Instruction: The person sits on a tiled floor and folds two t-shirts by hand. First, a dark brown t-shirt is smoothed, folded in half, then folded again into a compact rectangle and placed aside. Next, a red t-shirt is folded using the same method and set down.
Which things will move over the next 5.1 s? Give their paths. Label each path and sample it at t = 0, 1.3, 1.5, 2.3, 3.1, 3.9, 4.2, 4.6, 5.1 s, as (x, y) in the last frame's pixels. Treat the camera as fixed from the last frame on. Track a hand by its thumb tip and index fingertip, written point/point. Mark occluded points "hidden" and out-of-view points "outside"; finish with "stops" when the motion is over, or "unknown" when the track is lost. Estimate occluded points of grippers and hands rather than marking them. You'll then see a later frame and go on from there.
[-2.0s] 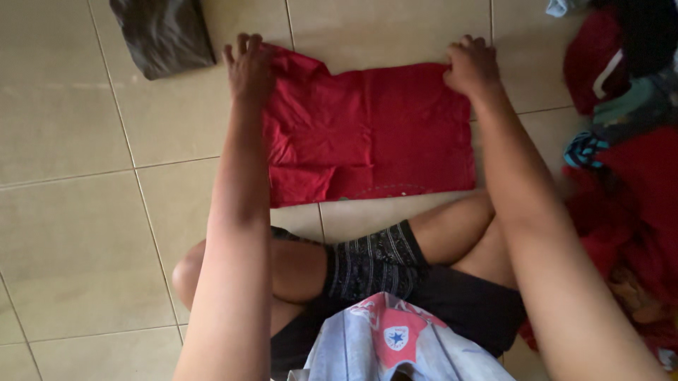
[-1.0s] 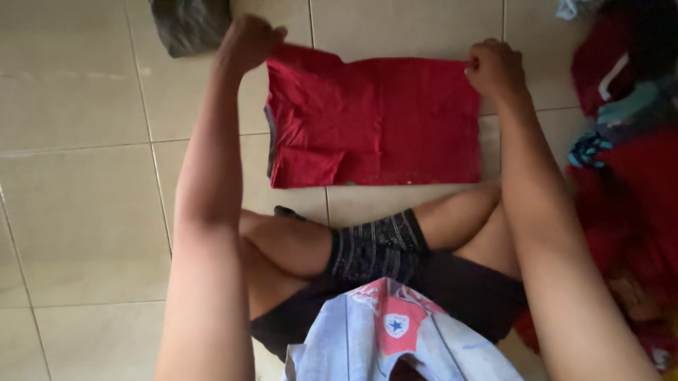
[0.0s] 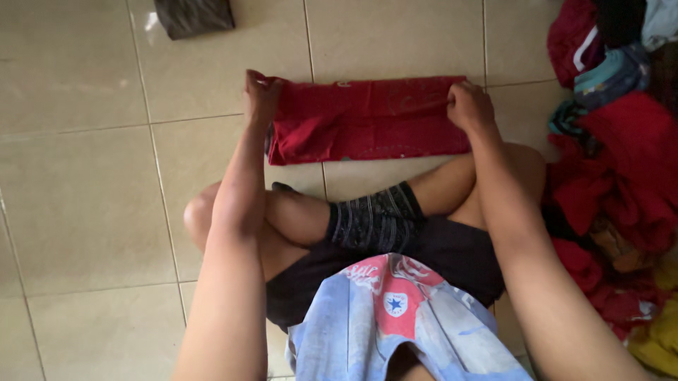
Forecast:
red printed t-shirt: (369, 121) (369, 119) (369, 120) (369, 119) (368, 119) (377, 116) (383, 115) stops
left hand: (278, 83)/(263, 79) (269, 95)/(274, 78) (269, 96)/(274, 78) (269, 98)/(273, 80) (273, 97)/(266, 72) (293, 125)/(290, 125) (303, 110)/(299, 116) (307, 126)/(299, 91) (292, 105)/(299, 77)
right hand: (454, 103)/(453, 101) (461, 81)/(468, 90) (457, 82)/(461, 85) (461, 85)/(471, 77) (468, 89)/(472, 76) (326, 143)/(333, 114) (327, 115)/(326, 98) (340, 105)/(345, 98) (349, 101)/(349, 86)

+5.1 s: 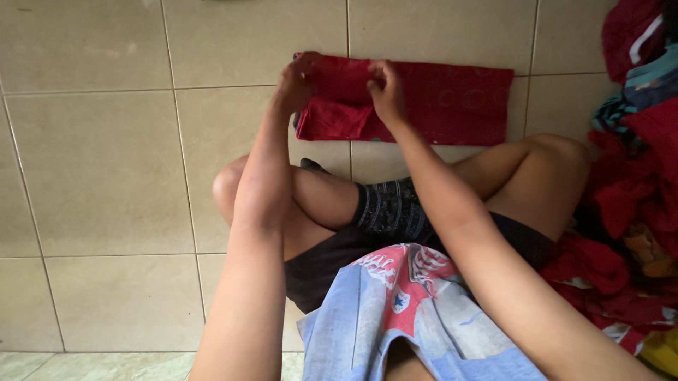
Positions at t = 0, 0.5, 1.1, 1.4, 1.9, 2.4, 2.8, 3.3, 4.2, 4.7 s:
red printed t-shirt: (406, 102) (402, 102) (392, 99) (390, 99) (390, 100) (387, 101) (389, 100) (403, 98) (352, 99) (352, 100)
left hand: (310, 87)/(318, 57) (319, 91)/(318, 87) (349, 104)/(345, 93) (355, 101)/(348, 92) (341, 101)/(336, 99) (356, 108)/(356, 97) (356, 108)/(357, 94) (364, 111)/(364, 98) (319, 97)/(317, 83) (316, 78)/(311, 72)
right hand: (370, 85)/(371, 69) (365, 98)/(366, 92) (438, 94)/(437, 93) (478, 100)/(474, 96) (480, 104)/(480, 98) (469, 103)/(488, 97) (469, 106)/(486, 96) (496, 84)/(502, 71) (391, 105)/(397, 82) (373, 131)/(386, 95)

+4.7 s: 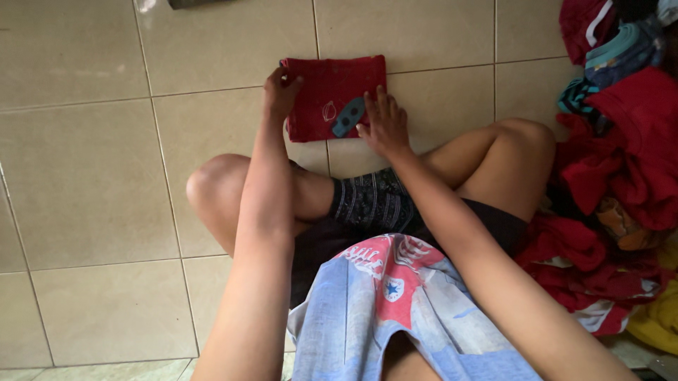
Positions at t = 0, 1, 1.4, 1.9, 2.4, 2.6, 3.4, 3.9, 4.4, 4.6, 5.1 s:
red printed t-shirt: (336, 98) (336, 100) (334, 99) (337, 100) (391, 94) (387, 94) (386, 64) (383, 71) stops
left hand: (299, 79)/(293, 73) (296, 78)/(281, 77) (298, 93)/(279, 81) (338, 79)/(338, 63) (309, 106)/(312, 88) (303, 104)/(307, 84) (277, 6)/(278, 1) (312, 100)/(312, 95) (300, 100)/(309, 91) (300, 90)/(306, 83) (301, 79)/(301, 75)
right hand: (359, 129)/(369, 92) (359, 131)/(367, 95) (359, 131)/(367, 95) (350, 84)/(359, 65) (477, 80)/(480, 68) (473, 85)/(486, 70) (498, 5)/outside (465, 91)/(464, 83) (475, 79)/(473, 74) (477, 73)/(474, 69) (476, 71)/(479, 60)

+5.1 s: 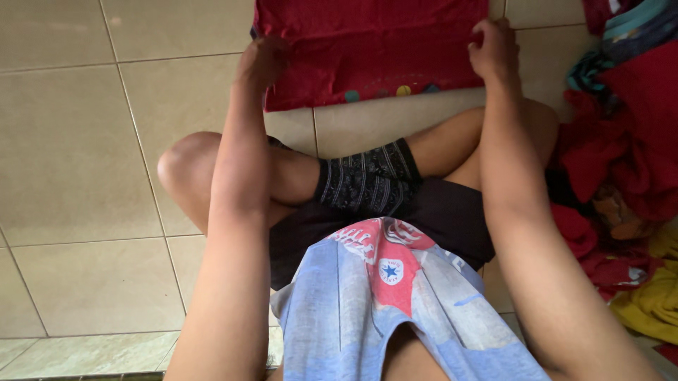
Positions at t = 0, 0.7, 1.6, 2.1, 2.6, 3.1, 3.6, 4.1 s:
left hand: (285, 51)/(285, 47) (264, 105)/(258, 103) (363, 94)/(357, 93) (352, 93)/(339, 94) (297, 79)/(297, 81) (322, 83)/(320, 79) (321, 90)/(312, 94) (286, 93)/(285, 100)
right hand: (475, 45)/(479, 32) (471, 77)/(495, 69) (382, 89)/(383, 87) (399, 80)/(402, 82) (437, 82)/(444, 82) (434, 84)/(440, 86) (428, 83)/(434, 82) (452, 76)/(457, 72)

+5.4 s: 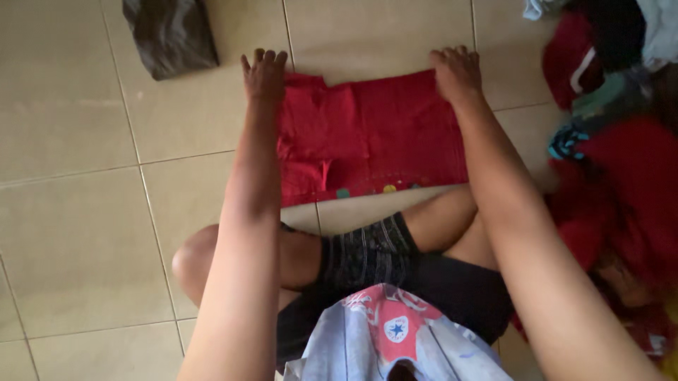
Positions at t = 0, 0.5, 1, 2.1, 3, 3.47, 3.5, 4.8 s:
red printed t-shirt: (369, 138) (362, 134) (358, 159) (355, 163) (361, 165) (360, 165) (360, 165) (362, 159)
left hand: (277, 70)/(283, 61) (276, 69)/(274, 69) (266, 123)/(266, 121) (287, 188)/(281, 181) (316, 182)/(306, 150) (316, 181)/(306, 158) (316, 182)/(307, 158) (287, 173)/(289, 161)
right hand: (443, 71)/(437, 62) (444, 77)/(444, 69) (456, 120)/(460, 115) (444, 156)/(445, 153) (443, 125)/(451, 126) (449, 129)/(453, 122) (449, 129)/(452, 124) (315, 171)/(320, 157)

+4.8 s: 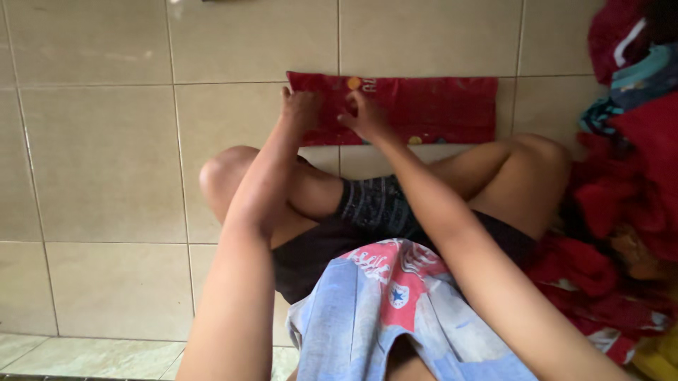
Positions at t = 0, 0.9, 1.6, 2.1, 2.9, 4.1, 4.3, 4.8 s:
red printed t-shirt: (394, 110) (393, 109) (392, 106) (391, 100) (384, 100) stops
left hand: (312, 117)/(314, 105) (291, 72)/(283, 63) (298, 71)/(297, 68) (297, 65)/(291, 56) (349, 107)/(323, 64) (405, 143)/(395, 107) (399, 144)/(396, 109) (395, 131)/(395, 99)
right hand: (343, 116)/(351, 102) (327, 134)/(319, 107) (400, 78)/(407, 71) (402, 75)/(410, 57) (381, 104)/(399, 69) (484, 90)/(489, 95) (484, 91)/(491, 93) (424, 97)/(442, 72)

